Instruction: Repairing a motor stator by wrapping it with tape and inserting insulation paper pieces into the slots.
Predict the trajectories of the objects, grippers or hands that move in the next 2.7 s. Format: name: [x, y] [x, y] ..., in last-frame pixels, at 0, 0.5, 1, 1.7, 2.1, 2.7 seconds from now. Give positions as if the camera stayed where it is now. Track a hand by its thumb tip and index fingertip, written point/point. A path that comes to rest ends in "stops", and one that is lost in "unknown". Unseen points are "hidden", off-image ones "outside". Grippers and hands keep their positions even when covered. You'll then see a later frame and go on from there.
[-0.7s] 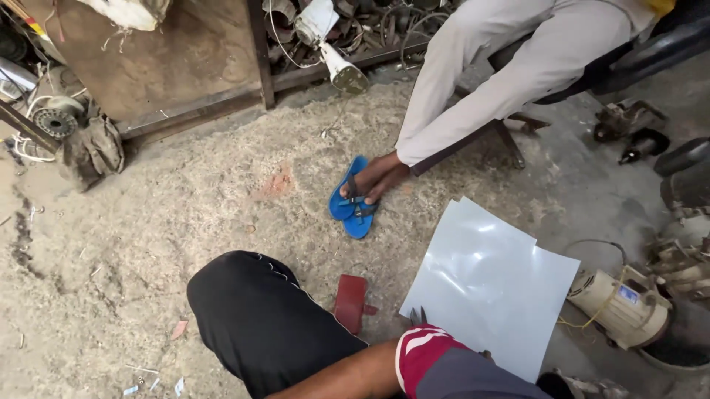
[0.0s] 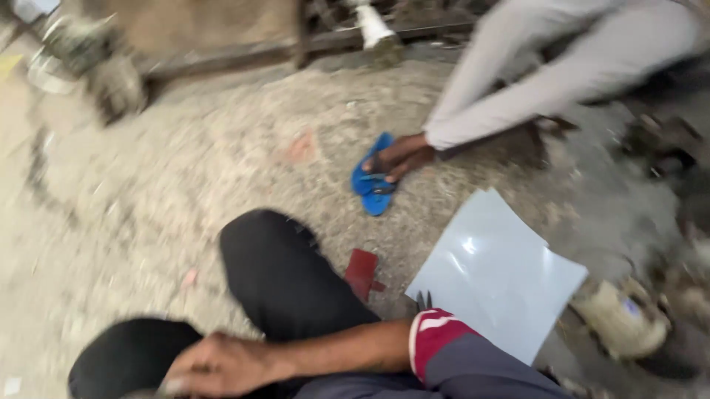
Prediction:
metal motor stator with copper windings and pink tape: hidden [182, 359] [163, 396] [168, 373] outside outside
right hand: [184, 377]/[182, 383] [227, 315]/[225, 321] [203, 347]/[200, 339] [204, 344]/[202, 335] [169, 384]/[167, 349] outside

